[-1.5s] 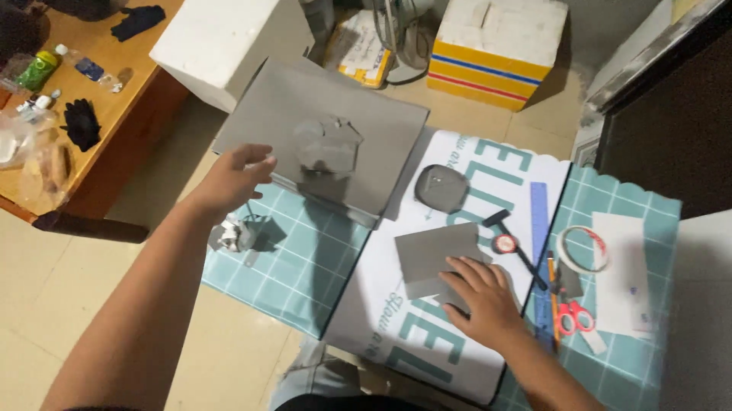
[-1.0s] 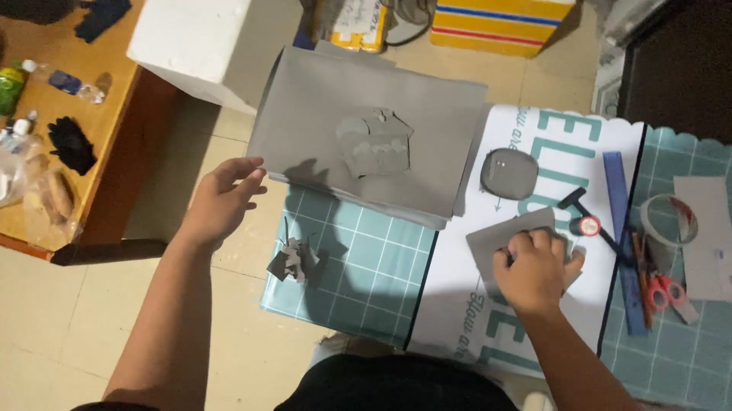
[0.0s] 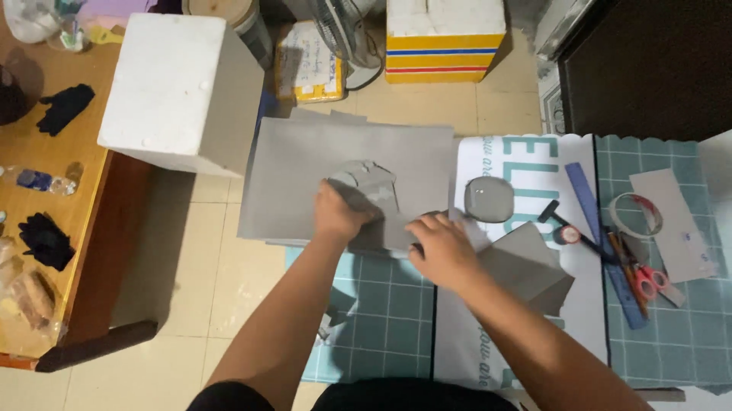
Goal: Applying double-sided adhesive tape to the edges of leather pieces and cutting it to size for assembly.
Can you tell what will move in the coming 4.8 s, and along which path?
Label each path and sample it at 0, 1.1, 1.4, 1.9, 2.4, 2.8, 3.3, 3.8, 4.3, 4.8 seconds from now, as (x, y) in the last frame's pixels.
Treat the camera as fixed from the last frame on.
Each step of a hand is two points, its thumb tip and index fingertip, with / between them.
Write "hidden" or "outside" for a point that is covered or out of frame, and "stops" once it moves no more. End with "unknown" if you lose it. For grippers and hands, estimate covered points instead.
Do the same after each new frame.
bunch of small grey leather cutouts: (364, 191) (453, 306) (463, 304) (520, 306) (512, 296) (541, 312) (562, 327) (557, 318) (553, 316) (548, 310)
rectangular grey leather piece: hidden (488, 306) (543, 300) (538, 327) (578, 292) (548, 318) (559, 326) (573, 316) (558, 315) (548, 310)
left hand: (371, 213)/(329, 188) (462, 313)/(460, 299) (472, 313)/(454, 296) (530, 319)/(509, 299) (518, 307)/(511, 291) (555, 321)/(533, 297) (583, 345)/(561, 315) (550, 317)/(552, 308) (581, 328)/(558, 301) (562, 316)/(532, 288)
right hand: (415, 249)/(410, 231) (505, 300)/(500, 282) (555, 300)/(558, 282) (551, 338)/(539, 327) (599, 303)/(585, 288) (555, 327)/(543, 320) (573, 337)/(555, 312) (579, 322)/(557, 308) (567, 327)/(558, 311) (570, 321)/(565, 303)

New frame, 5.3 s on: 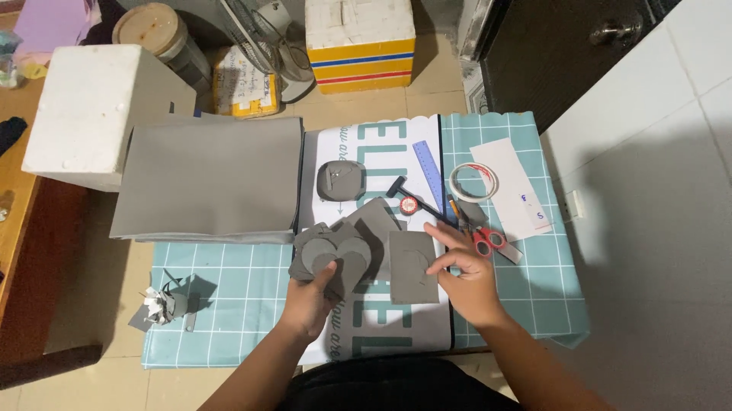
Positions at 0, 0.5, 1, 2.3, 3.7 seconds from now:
bunch of small grey leather cutouts: (332, 258) (347, 262) (363, 276) (259, 279) (226, 290)
rectangular grey leather piece: (413, 267) (416, 253) (382, 281) (225, 273) (178, 300)
left hand: (334, 263)/(330, 252) (347, 268)/(342, 254) (356, 279)/(371, 271) (109, 229)/(121, 226) (103, 205)/(104, 212)
right hand: (438, 265)/(431, 278) (428, 261)/(437, 245) (388, 291)/(392, 272) (251, 266)/(302, 244) (285, 211)/(316, 209)

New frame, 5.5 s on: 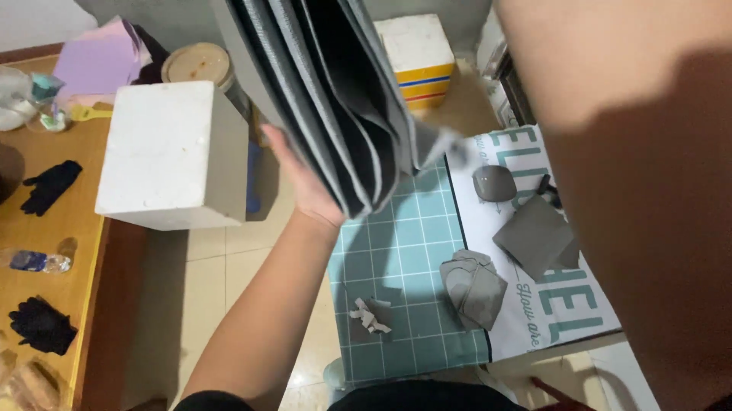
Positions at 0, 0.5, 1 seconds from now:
stack of large grey sheets: (332, 97) (296, 126) (425, 150)
left hand: (286, 131)/(380, 112) (236, 158)/(288, 126) (301, 173)/(319, 163)
right hand: outside (567, 46)/(533, 48) (567, 127)/(579, 124)

